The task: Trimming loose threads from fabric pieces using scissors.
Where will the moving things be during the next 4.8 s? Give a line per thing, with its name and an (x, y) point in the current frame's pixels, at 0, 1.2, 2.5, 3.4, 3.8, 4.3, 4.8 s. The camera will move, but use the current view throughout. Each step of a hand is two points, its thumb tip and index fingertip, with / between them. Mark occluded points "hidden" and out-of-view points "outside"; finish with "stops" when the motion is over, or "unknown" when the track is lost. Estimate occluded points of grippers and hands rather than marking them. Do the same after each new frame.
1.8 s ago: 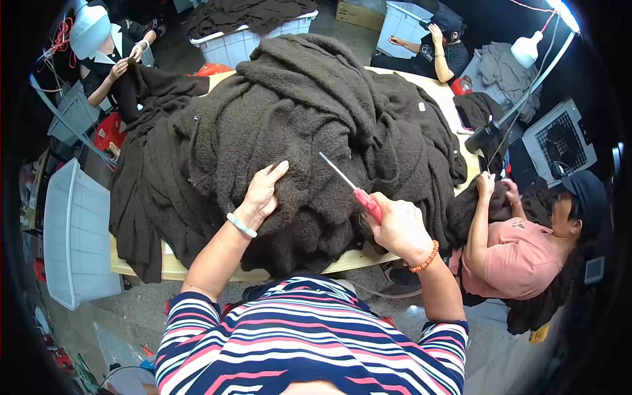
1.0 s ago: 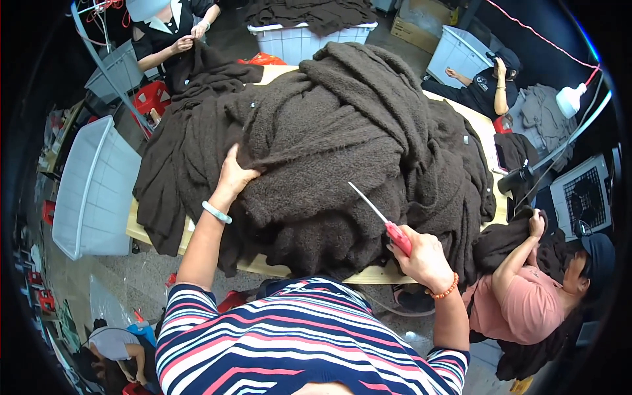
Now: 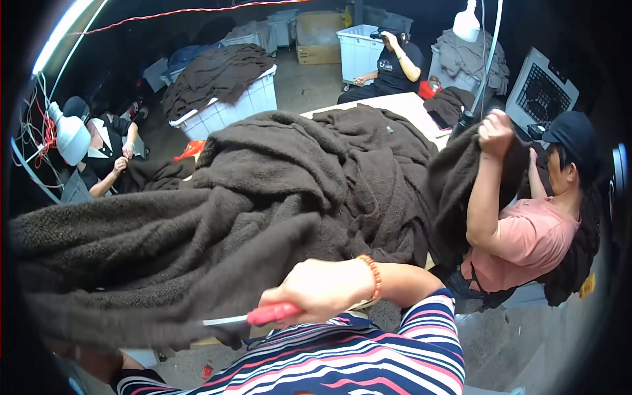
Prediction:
red air blow gun with metal nozzle: (272, 314) (475, 32) (431, 128) (396, 151) (396, 163) (394, 167) (379, 162)
dark brown knit cardigan: (168, 247) (380, 108) (278, 191) (278, 191) (278, 191) (288, 189) (249, 203)
left hand: (41, 230)/(38, 209) (193, 49)/(211, 26) (428, 127)/(437, 141) (365, 236)/(372, 229) (343, 297)/(369, 289) (268, 143)/(252, 128) (145, 196)/(153, 182)
right hand: (285, 325)/(266, 309) (464, 21)/(474, 26) (430, 135)/(431, 129) (390, 160)/(391, 146) (393, 172)/(392, 157) (391, 175)/(391, 160) (373, 171)/(372, 155)

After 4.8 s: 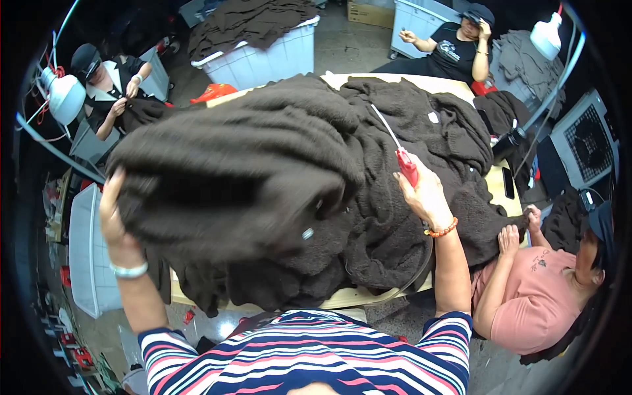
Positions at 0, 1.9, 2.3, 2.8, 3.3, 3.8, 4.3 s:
red air blow gun with metal nozzle: (407, 166) (364, 132) (449, 108) (366, 117) (370, 151) (340, 205) (432, 33)
dark brown knit cardigan: (247, 173) (281, 178) (304, 206) (284, 178) (264, 174) (272, 188) (260, 150)
left hand: (118, 173)/(129, 156) (209, 249)/(212, 227) (178, 258)/(184, 230) (216, 196)/(208, 170) (146, 131)/(144, 127) (188, 223)/(197, 199) (108, 185)/(123, 170)
right hand: (397, 176)/(401, 154) (365, 147)/(353, 123) (444, 119)/(436, 97) (347, 142)/(354, 111) (354, 182)/(356, 143) (340, 217)/(333, 195) (420, 51)/(417, 28)

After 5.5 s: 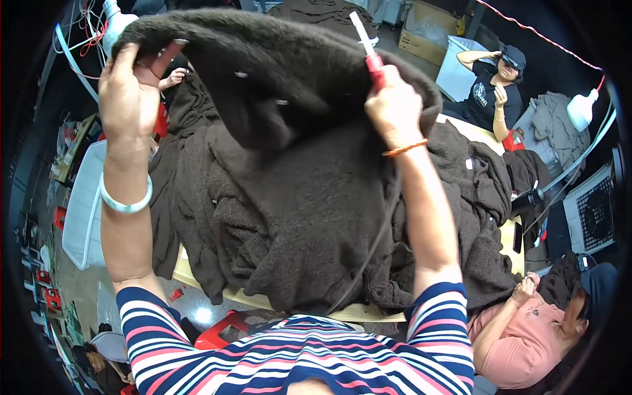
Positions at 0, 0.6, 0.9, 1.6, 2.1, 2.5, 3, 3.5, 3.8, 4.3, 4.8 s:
red air blow gun with metal nozzle: (375, 71) (413, 210) (425, 207) (465, 168) (400, 244) (406, 258) (403, 269) (403, 255) (389, 242) (406, 237) (417, 262)
dark brown knit cardigan: (296, 104) (315, 165) (336, 159) (351, 167) (340, 169) (332, 174) (332, 177) (346, 167) (343, 166) (342, 166) (347, 171)
left hand: (135, 42)/(152, 24) (266, 91)/(280, 82) (336, 120)/(351, 114) (362, 188)/(365, 175) (360, 169)/(365, 167) (355, 161)/(364, 160) (335, 202)/(341, 191) (345, 135)/(355, 137) (348, 142)/(353, 146) (355, 163)/(361, 159) (362, 215)/(365, 211)
right hand: (377, 88)/(381, 78) (403, 226)/(401, 216) (414, 211)/(416, 209) (448, 159)/(439, 163) (392, 253)/(402, 247) (394, 267)/(404, 260) (391, 275)/(400, 264) (397, 262)/(407, 255) (385, 250)/(398, 245) (398, 245)/(408, 237) (407, 269)/(417, 262)

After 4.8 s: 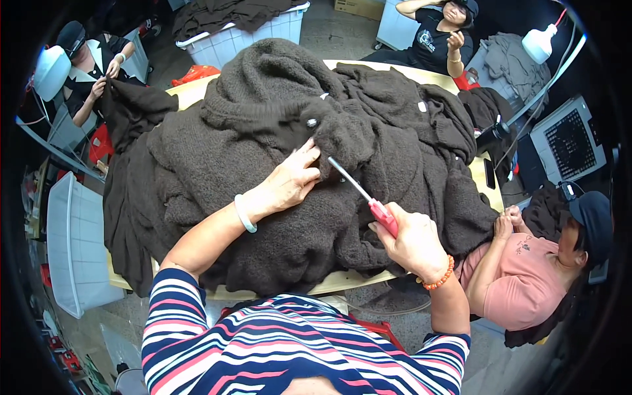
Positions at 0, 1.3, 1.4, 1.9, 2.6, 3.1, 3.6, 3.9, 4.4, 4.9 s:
red air blow gun with metal nozzle: (383, 217) (447, 177) (467, 168) (451, 157) (365, 231) (355, 212) (350, 224) (368, 214) (375, 215) (366, 208)
dark brown knit cardigan: (286, 138) (311, 154) (320, 154) (305, 146) (314, 155) (311, 150) (313, 149) stops
left hand: (314, 180)/(316, 175) (268, 130)/(269, 102) (279, 152)/(278, 128) (266, 160)/(264, 164) (281, 143)/(291, 140) (287, 150)/(290, 144) (284, 151)/(289, 144) (315, 152)/(307, 130) (319, 147)/(314, 144) (302, 150)/(305, 148)
right hand: (374, 227)/(383, 217) (437, 181)/(442, 183) (454, 167)/(456, 173) (447, 156)/(448, 161) (357, 242)/(360, 225) (347, 223)/(354, 212) (344, 236)/(350, 224) (360, 222)/(365, 210) (372, 220)/(376, 210) (361, 217)/(364, 207)

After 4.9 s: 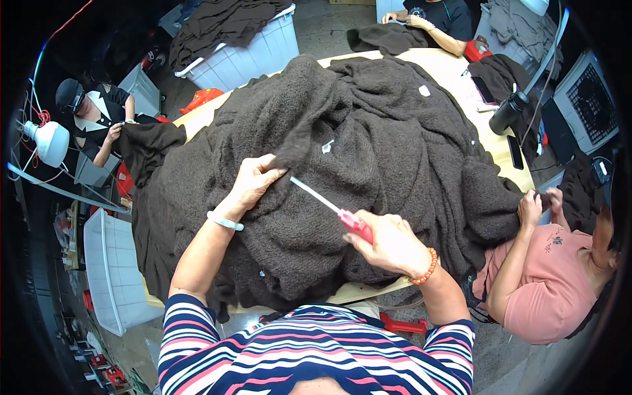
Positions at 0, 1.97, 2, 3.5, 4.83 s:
red air blow gun with metal nozzle: (355, 225) (394, 190) (393, 189) (369, 185) (336, 281)
dark brown knit cardigan: (301, 163) (301, 167) (301, 167) (299, 170) (285, 177)
left hand: (287, 169)/(290, 166) (316, 130)/(318, 127) (317, 131)/(319, 128) (312, 138)/(316, 133) (225, 188)/(230, 169)
right hand: (348, 236)/(354, 224) (391, 198)/(397, 193) (390, 197)/(396, 192) (369, 196)/(380, 191) (333, 294)/(339, 277)

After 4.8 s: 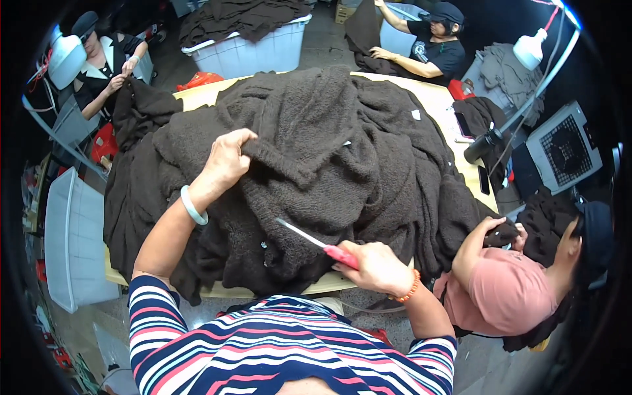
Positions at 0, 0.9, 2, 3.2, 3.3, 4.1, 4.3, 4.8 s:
red air blow gun with metal nozzle: (341, 257) hidden (459, 237) (402, 203) (404, 207) (356, 211) (349, 225) (363, 219)
dark brown knit cardigan: (301, 158) (537, 147) (472, 197) stops
dark brown knit cardigan: (400, 138) (400, 138) (396, 137) (309, 142) (309, 142) (316, 134) (304, 136) (312, 136)
left hand: (246, 154)/(256, 137) (513, 152)/(526, 139) (414, 155)/(427, 138) (363, 237)/(380, 199) (366, 227)/(382, 191) (263, 161)/(276, 159) (261, 175)/(273, 167) (290, 153)/(295, 144)
right hand: (337, 268)/(343, 253) (524, 170)/(522, 163) (454, 236)/(457, 231) (392, 207)/(396, 198) (394, 210)/(398, 202) (354, 223)/(352, 206) (347, 234)/(346, 220) (360, 227)/(360, 213)

